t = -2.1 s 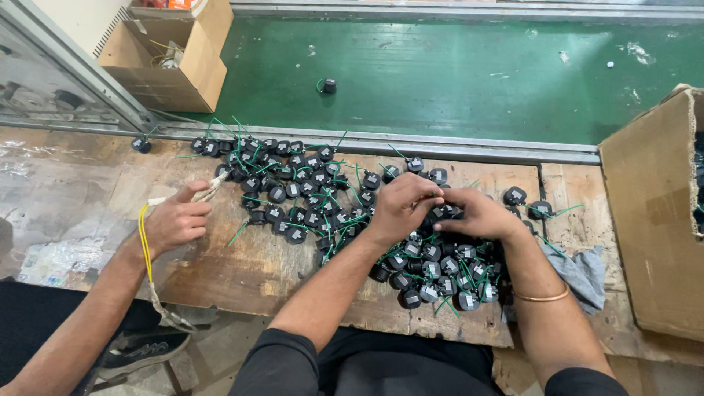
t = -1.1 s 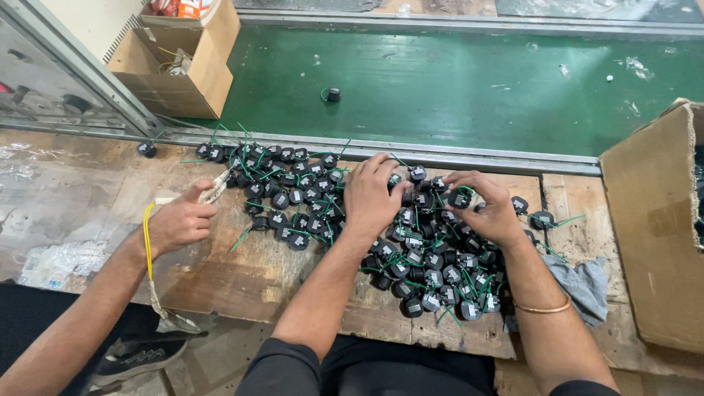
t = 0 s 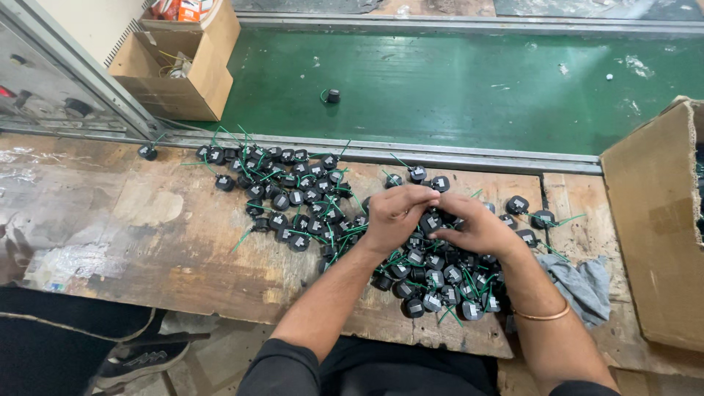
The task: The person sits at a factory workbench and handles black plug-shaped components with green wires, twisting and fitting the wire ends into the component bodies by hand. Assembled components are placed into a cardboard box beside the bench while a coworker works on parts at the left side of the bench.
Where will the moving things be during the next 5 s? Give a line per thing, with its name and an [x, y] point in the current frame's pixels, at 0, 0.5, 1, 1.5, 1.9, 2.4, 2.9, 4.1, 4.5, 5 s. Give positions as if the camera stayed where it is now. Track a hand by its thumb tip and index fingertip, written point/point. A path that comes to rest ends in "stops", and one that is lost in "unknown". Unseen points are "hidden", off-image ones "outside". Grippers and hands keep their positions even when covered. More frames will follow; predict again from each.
black plug component with green wire: [431, 222] [445, 196] [439, 203] [483, 179] [489, 180] [463, 195] [452, 214] hidden hidden hidden
black plug component with green wire: hidden hidden hidden hidden hidden hidden hidden hidden [395, 219] [426, 221]
left hand: [427, 199]/[434, 192] [436, 203]/[432, 193] [433, 200]/[428, 193] [382, 191]/[376, 188] [387, 216]/[397, 203] [412, 191]/[413, 182] [424, 206]/[437, 199] [408, 219]/[408, 206] [406, 207]/[406, 201] [431, 202]/[436, 193]
right hand: [433, 238]/[428, 204] [438, 211]/[444, 187] [433, 215]/[438, 190] [463, 183]/[481, 151] [474, 180]/[476, 168] [440, 206]/[448, 176] [427, 229]/[432, 204] [702, 171]/outside [512, 182]/[518, 153] [420, 239]/[421, 220]

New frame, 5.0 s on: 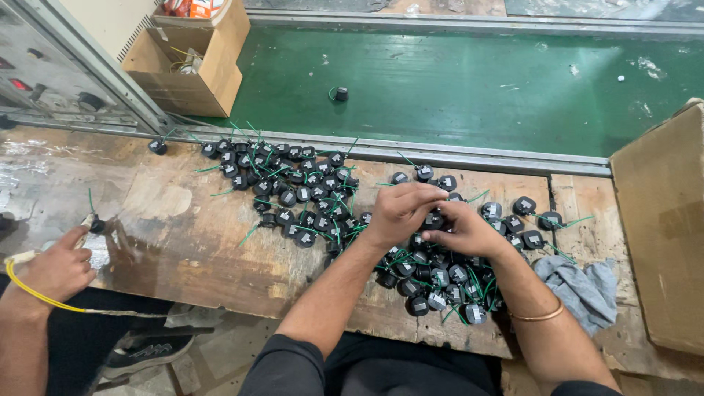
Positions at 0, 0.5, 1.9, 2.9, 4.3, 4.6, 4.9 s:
black plug component with green wire: [432, 220] [440, 216] [458, 196] [465, 194] [462, 198] [468, 197] [478, 193]
left hand: [438, 201]/[444, 192] [447, 208]/[433, 200] [436, 199]/[441, 192] [438, 195]/[435, 174] [430, 194]/[424, 206] [427, 204]/[420, 215] [445, 205]/[437, 189]
right hand: [426, 238]/[427, 219] [431, 233]/[431, 209] [446, 211]/[455, 195] [449, 197]/[447, 169] [447, 201]/[443, 190] [451, 198]/[448, 187] [458, 190]/[459, 180]

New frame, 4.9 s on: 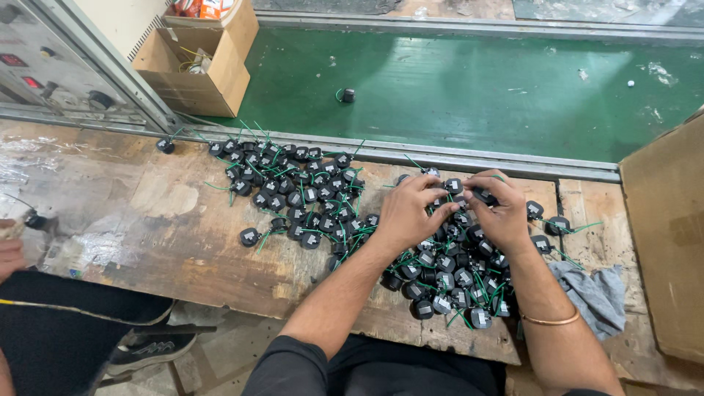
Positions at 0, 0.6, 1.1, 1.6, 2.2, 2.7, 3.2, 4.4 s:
black plug component with green wire: [485, 197] [486, 195] [488, 194] [458, 222] [482, 197] [500, 192] [458, 218] [457, 212]
left hand: [452, 208]/[444, 192] [430, 222]/[435, 202] [424, 197]/[434, 190] [450, 204]/[457, 196] [456, 233]/[453, 194] [430, 201]/[450, 188] [451, 210]/[472, 184] [431, 187]/[438, 177]
right hand: [465, 193]/[467, 183] [468, 190]/[470, 183] [468, 191]/[468, 178] [436, 239]/[442, 213] [460, 197]/[467, 193] [482, 181]/[481, 183] [444, 236]/[438, 199] [447, 232]/[453, 202]

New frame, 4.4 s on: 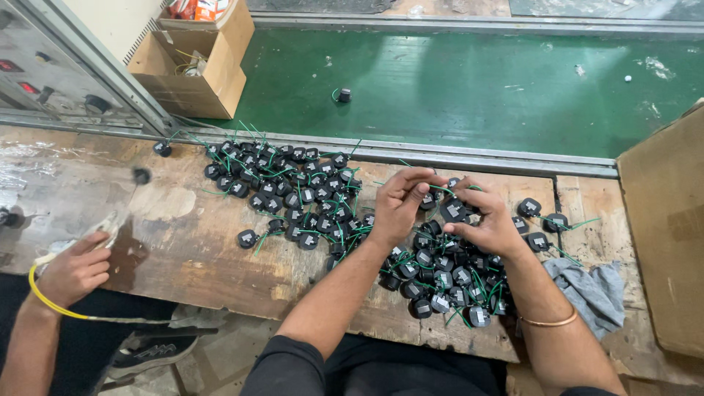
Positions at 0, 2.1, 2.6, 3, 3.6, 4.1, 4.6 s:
left hand: [427, 186]/[434, 175] [453, 223]/[456, 207] [433, 210]/[436, 191] [409, 204]/[419, 194] [407, 201]/[406, 190] [438, 196]/[437, 190] [448, 203]/[455, 194]
right hand: [444, 231]/[450, 201] [703, 166]/[699, 159] [473, 201]/[491, 206] [478, 198]/[485, 197] [479, 202]/[485, 201] [484, 198]/[488, 186] [461, 243]/[459, 209]

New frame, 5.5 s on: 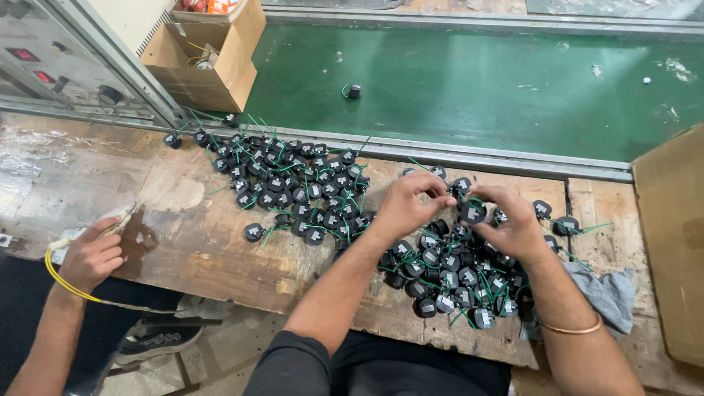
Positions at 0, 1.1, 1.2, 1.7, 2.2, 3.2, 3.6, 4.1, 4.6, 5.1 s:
black plug component with green wire: [254, 231] [254, 231] [254, 231] [254, 231] [254, 231] [254, 231] [254, 231] [254, 231] [271, 240] [282, 219]
left hand: [453, 202]/[440, 192] [463, 219]/[487, 206] [460, 210]/[467, 178] [454, 206]/[455, 198] [456, 212]/[471, 202] [462, 209]/[466, 200] [462, 209]/[467, 199] [340, 204]/[338, 197] [275, 251]/[263, 239] [269, 213]/[272, 197]
right hand: [467, 221]/[475, 188] [472, 226]/[468, 199] [475, 230]/[469, 205] [463, 239]/[457, 205] [467, 235]/[466, 209] [660, 177]/[676, 170] [663, 171]/[661, 170] [502, 202]/[499, 194] [500, 193]/[497, 187] [467, 198]/[461, 189]

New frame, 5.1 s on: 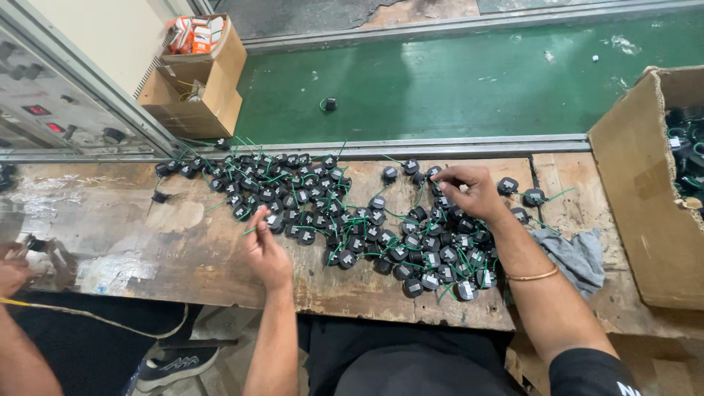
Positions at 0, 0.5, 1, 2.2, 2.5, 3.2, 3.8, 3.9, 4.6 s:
black plug component with green wire: [273, 222] [415, 196] [439, 202] [439, 206] [444, 193] hidden hidden hidden hidden
black plug component with green wire: hidden hidden hidden [416, 212] [426, 193] [428, 207] [446, 174] [442, 178] [419, 205]
left hand: [260, 217]/[262, 203] [412, 182]/[415, 172] [418, 201]/[417, 192] [418, 201]/[410, 191] [408, 200]/[416, 189] [408, 205]/[406, 196] [351, 185]/[346, 183] [348, 181]/[344, 180] [405, 191]/[397, 187]
right hand: [437, 183]/[431, 175] [419, 209]/[414, 187] [424, 209]/[423, 188] [427, 217]/[418, 197] [435, 203]/[429, 181] [426, 218]/[422, 201] [448, 187]/[449, 148] [441, 187]/[442, 154] [416, 221]/[404, 191]

